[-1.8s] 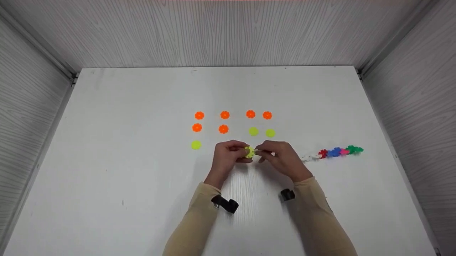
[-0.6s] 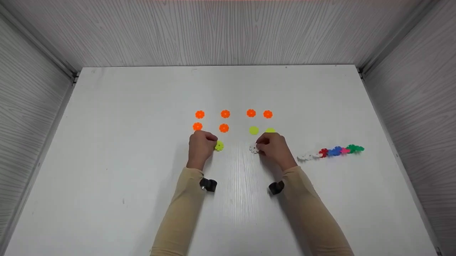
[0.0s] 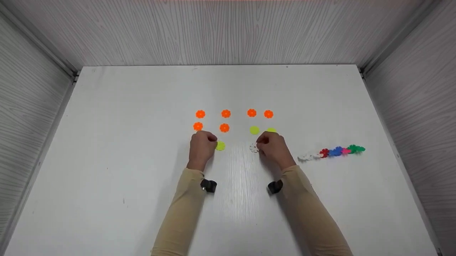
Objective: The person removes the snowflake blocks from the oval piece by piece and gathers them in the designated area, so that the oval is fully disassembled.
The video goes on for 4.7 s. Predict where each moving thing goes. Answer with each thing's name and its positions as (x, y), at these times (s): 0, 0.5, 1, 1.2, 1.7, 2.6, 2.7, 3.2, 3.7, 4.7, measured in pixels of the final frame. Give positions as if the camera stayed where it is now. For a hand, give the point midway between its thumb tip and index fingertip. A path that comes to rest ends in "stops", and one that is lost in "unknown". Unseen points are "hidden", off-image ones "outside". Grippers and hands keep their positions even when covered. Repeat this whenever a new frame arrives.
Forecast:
chain of colored snowflake blocks: (332, 152) (332, 152) (332, 152) (338, 151) (354, 168) (288, 160) (287, 160) (292, 161) stops
white snowflake block: (303, 158) (303, 158) (303, 158) (303, 158) (299, 160) (278, 160) (276, 160) (272, 159) stops
white snowflake block: (311, 156) (311, 156) hidden hidden hidden hidden hidden (281, 158) stops
left hand: (214, 137) (214, 137) (224, 139) (230, 143) (250, 153) (275, 158) (273, 157) (267, 152) (271, 153) (271, 150)
right hand: (255, 141) (259, 142) (296, 149) (302, 154) (299, 156) (277, 158) (276, 157) (275, 158) (277, 158) (278, 155)

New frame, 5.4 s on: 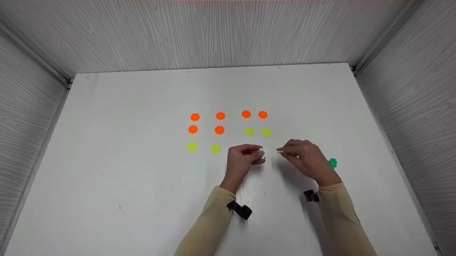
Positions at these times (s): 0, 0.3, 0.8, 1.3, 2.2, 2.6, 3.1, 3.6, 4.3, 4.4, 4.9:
white snowflake block: (261, 153) (264, 151) (269, 148) stops
white snowflake block: (281, 151) (286, 149) (288, 149) (288, 150) (283, 150) (277, 151) (270, 149) (265, 151) (264, 152) (264, 152) (256, 148)
left hand: (260, 147) (262, 145) (263, 139) (262, 137) (273, 137) (273, 148) (264, 145) (261, 144) (261, 146) (262, 145) (254, 143)

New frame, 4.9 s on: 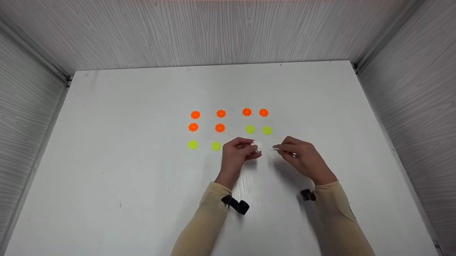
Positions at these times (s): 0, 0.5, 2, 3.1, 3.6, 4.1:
chain of colored snowflake blocks: (292, 154) (296, 151) (295, 151) (288, 153) (282, 156) (275, 159)
white snowflake block: (256, 146) (233, 148) (192, 163) hidden (191, 164) (191, 164)
white snowflake block: (276, 149) (281, 146) (282, 147) (276, 149) (268, 154) (262, 157)
red snowflake block: hidden hidden hidden (284, 154) (276, 156) (270, 160)
left hand: (254, 141) (228, 142) (185, 159) (217, 146) (257, 150) (258, 152)
right hand: (273, 148) (278, 146) (278, 147) (275, 149) (266, 152) (260, 154)

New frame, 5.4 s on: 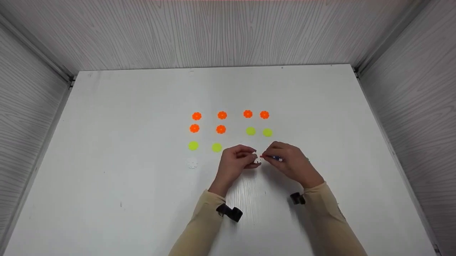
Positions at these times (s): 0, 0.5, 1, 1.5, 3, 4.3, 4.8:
white snowflake block: (257, 158) (251, 155) (221, 158) (214, 167) hidden (216, 167) (216, 167)
left hand: (253, 151) (247, 149) (217, 151) (208, 160) (227, 150) (255, 151) (252, 148)

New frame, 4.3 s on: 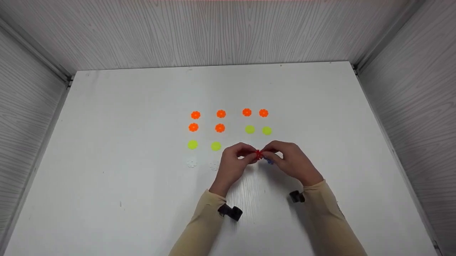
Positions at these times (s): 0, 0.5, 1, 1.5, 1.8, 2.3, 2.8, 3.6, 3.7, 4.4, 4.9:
chain of colored snowflake blocks: (272, 158) (275, 154) (275, 156) (275, 157) (282, 154) (283, 154) (284, 154) (277, 158) (277, 158) (278, 153) (282, 155)
red snowflake block: (259, 154) (257, 151) (257, 152) (256, 154) (247, 154) (251, 166) (252, 169) stops
blue snowflake block: (269, 160) (267, 152) (267, 153) (266, 154) (270, 150) (271, 150) (272, 151) (267, 154) stops
left hand: (255, 150) (251, 147) (254, 148) (251, 147) (243, 148) (246, 158) (247, 162) (259, 151) (262, 152) (256, 148) (259, 148)
right hand: (259, 152) (260, 152) (261, 153) (260, 153) (266, 150) (267, 150) (268, 150) (265, 155) (264, 156) (264, 152) (268, 153)

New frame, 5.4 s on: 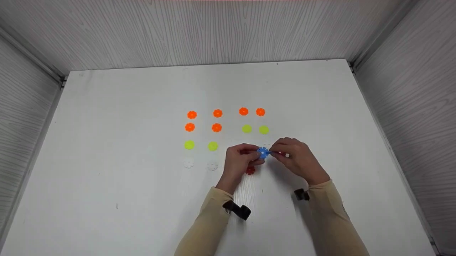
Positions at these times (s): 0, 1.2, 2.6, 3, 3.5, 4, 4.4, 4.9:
chain of colored snowflake blocks: (281, 154) (290, 149) (285, 150) (279, 153) (273, 146) (277, 152) (277, 153) (286, 150)
blue snowflake block: (263, 153) (257, 149) (273, 166) stops
blue snowflake block: (272, 152) (279, 146) (276, 149) (269, 148) (259, 147) (260, 150) (259, 151) (232, 129)
left hand: (257, 147) (252, 144) (269, 144) (262, 141) (252, 140) (255, 143) (256, 144) (227, 124)
right hand: (267, 151) (275, 144) (274, 147) (271, 145) (265, 144) (264, 148) (263, 150) (271, 147)

